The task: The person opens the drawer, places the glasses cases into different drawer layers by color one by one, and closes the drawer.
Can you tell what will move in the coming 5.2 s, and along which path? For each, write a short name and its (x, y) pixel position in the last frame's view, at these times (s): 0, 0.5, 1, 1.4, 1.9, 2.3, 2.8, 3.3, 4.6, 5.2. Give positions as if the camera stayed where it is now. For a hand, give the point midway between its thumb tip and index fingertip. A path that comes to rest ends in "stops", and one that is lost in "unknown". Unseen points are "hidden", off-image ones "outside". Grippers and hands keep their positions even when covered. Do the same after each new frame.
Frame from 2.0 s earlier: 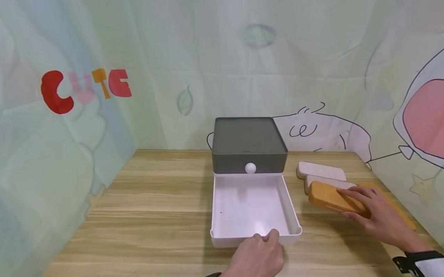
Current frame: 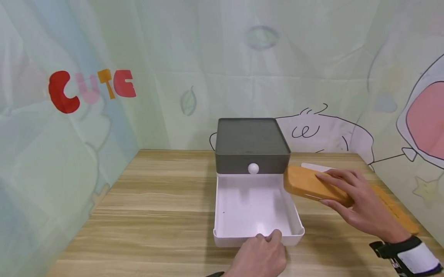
orange glasses case: (318, 185) (307, 185) (293, 185) (282, 187) (269, 190) (261, 192) (256, 191) (254, 192) (255, 186) (255, 185)
right hand: (310, 189) (299, 188) (287, 188) (276, 191) (264, 193) (257, 197) (251, 199) (250, 198) (256, 191) (255, 186)

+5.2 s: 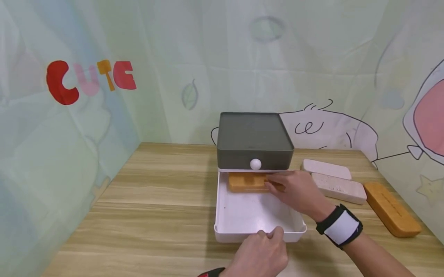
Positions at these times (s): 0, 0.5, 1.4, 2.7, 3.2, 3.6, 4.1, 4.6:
orange glasses case with lettering: (392, 209) (392, 209) (392, 209) (387, 205) (389, 205) (389, 204) (388, 201) (386, 199)
right hand: (257, 183) (280, 182) (319, 183) (365, 198) (368, 197) (370, 195) stops

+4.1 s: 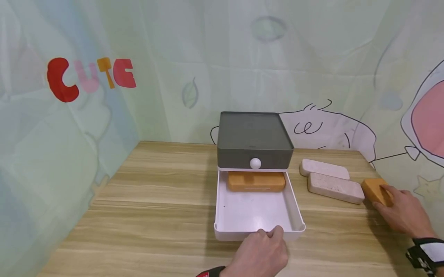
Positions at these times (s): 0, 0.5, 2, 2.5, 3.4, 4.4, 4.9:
orange glasses case with lettering: (386, 201) (384, 199) (351, 189) (341, 187) (320, 186) (291, 191) (276, 191)
left hand: (264, 242) (264, 243) (265, 244) (265, 243) (266, 244) (267, 251) (267, 251)
right hand: (369, 192) (368, 193) (336, 189) (325, 189) (304, 189) (278, 195) (263, 194)

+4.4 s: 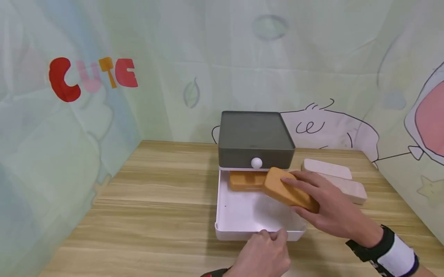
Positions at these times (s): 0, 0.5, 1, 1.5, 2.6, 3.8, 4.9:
orange glasses case with lettering: (292, 191) (277, 191) (265, 191) (258, 197) (260, 204) (264, 201) (264, 201)
left hand: (268, 251) (268, 251) (267, 253) (268, 253) (268, 253) (265, 250) (267, 241)
right hand: (279, 195) (265, 194) (251, 195) (242, 203) (245, 208) (277, 149) (275, 151)

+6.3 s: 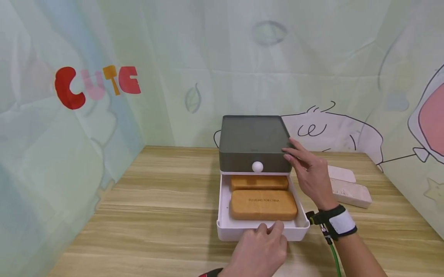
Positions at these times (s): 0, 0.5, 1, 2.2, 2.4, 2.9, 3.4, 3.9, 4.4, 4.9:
white plastic drawer: (261, 208) (261, 207) (261, 207) (261, 204) (260, 204) (260, 202) (260, 201) (260, 200) stops
left hand: (266, 238) (265, 238) (266, 237) (264, 234) (263, 233) (261, 232) (261, 231) (260, 229) (259, 225) (258, 221)

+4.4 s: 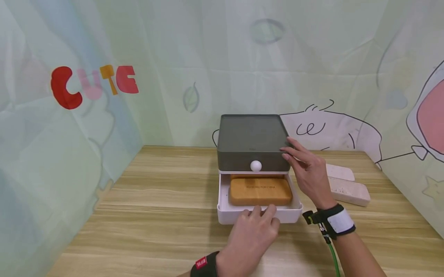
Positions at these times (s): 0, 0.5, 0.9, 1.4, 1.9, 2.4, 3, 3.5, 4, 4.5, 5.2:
white plastic drawer: (258, 198) (258, 196) (257, 193) (256, 191) (256, 189) (255, 187) stops
left hand: (258, 224) (257, 220) (255, 214) (252, 210) (250, 205) (249, 199) (247, 196) stops

